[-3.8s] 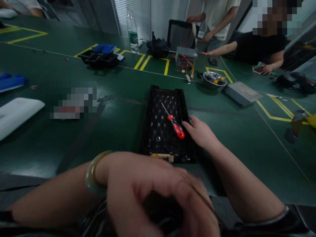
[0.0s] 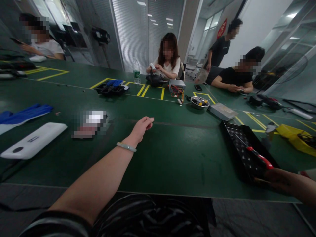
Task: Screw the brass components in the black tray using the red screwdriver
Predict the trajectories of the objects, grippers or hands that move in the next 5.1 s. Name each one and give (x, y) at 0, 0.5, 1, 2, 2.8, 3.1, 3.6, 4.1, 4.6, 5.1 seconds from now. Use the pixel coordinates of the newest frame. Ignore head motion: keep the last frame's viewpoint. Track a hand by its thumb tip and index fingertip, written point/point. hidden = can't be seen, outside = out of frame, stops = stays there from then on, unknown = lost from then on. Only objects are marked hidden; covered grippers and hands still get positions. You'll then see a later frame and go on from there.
black plastic tray: hidden (246, 153) (246, 153) (249, 154) (173, 141) (167, 140) stops
brass-colored connector board: hidden (261, 181) (253, 170) (242, 152) (242, 152) (242, 152) (160, 136) (162, 137) (164, 137) (165, 148)
left hand: (154, 119)/(151, 125) (154, 119)/(151, 125) (155, 119)/(152, 125) (154, 118)/(153, 125) (158, 123)/(159, 123) (157, 126)/(154, 120) (161, 138)/(160, 133) (162, 141)/(165, 132) (165, 139)/(170, 123) (169, 139)/(174, 126)

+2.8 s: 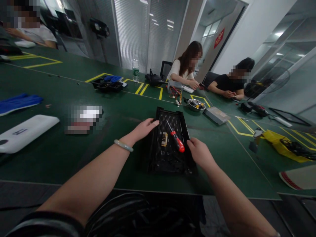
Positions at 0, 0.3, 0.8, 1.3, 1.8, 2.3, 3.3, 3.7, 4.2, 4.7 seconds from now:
black plastic tray: (171, 141) (164, 140) stops
brass-colored connector board: (164, 139) (164, 139) (156, 135) (159, 135) (162, 135) (162, 144) (157, 156) (157, 165) stops
left hand: (157, 122)/(157, 122) (155, 125)/(152, 119) (159, 137)/(158, 132) (160, 140)/(163, 132) (164, 138)/(168, 123) (168, 138)/(172, 126) (155, 118)/(156, 115) (151, 120)/(152, 117) (151, 122)/(152, 118) (152, 122)/(153, 118)
right hand: (184, 143)/(188, 145) (176, 138)/(178, 137) (151, 164)/(149, 160) (159, 153)/(155, 152) (170, 134)/(169, 125) (169, 135)/(166, 131) (165, 154)/(166, 155) (166, 162)/(166, 163) (165, 163)/(165, 164) (161, 164)/(162, 166)

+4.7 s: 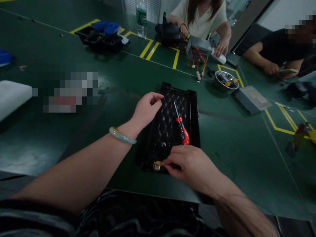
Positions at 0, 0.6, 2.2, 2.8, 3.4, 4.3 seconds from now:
red and black screwdriver: (181, 126) (181, 124) hidden (256, 139) (242, 141) (271, 172)
small screw: hidden hidden hidden hidden (174, 145) (172, 110)
left hand: (160, 103)/(163, 98) (160, 102)/(163, 98) (175, 141)/(174, 141) (172, 142)/(171, 140) (171, 143)/(175, 143) (170, 108)/(177, 103)
right hand: (167, 166)/(168, 168) (183, 133)/(186, 121) unknown

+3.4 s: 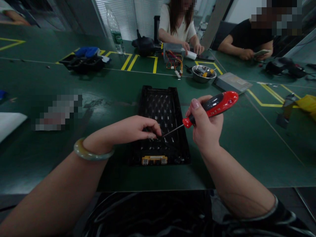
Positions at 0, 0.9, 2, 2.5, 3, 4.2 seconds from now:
red and black screwdriver: (205, 112) (215, 124) (188, 125) (199, 120) (191, 122) (196, 115)
small screw: (159, 137) (148, 105) (145, 152) (147, 150) (149, 149) (152, 139)
left hand: (155, 136)/(160, 136) (146, 103)/(151, 97) (147, 158)/(156, 155) (143, 149)/(147, 149) (145, 151)/(150, 148) (153, 144)/(156, 144)
right hand: (193, 100)/(193, 108) (209, 118)/(208, 118) (172, 119)/(178, 123) (183, 111)/(186, 120) (174, 114)/(179, 123) (186, 103)/(189, 115)

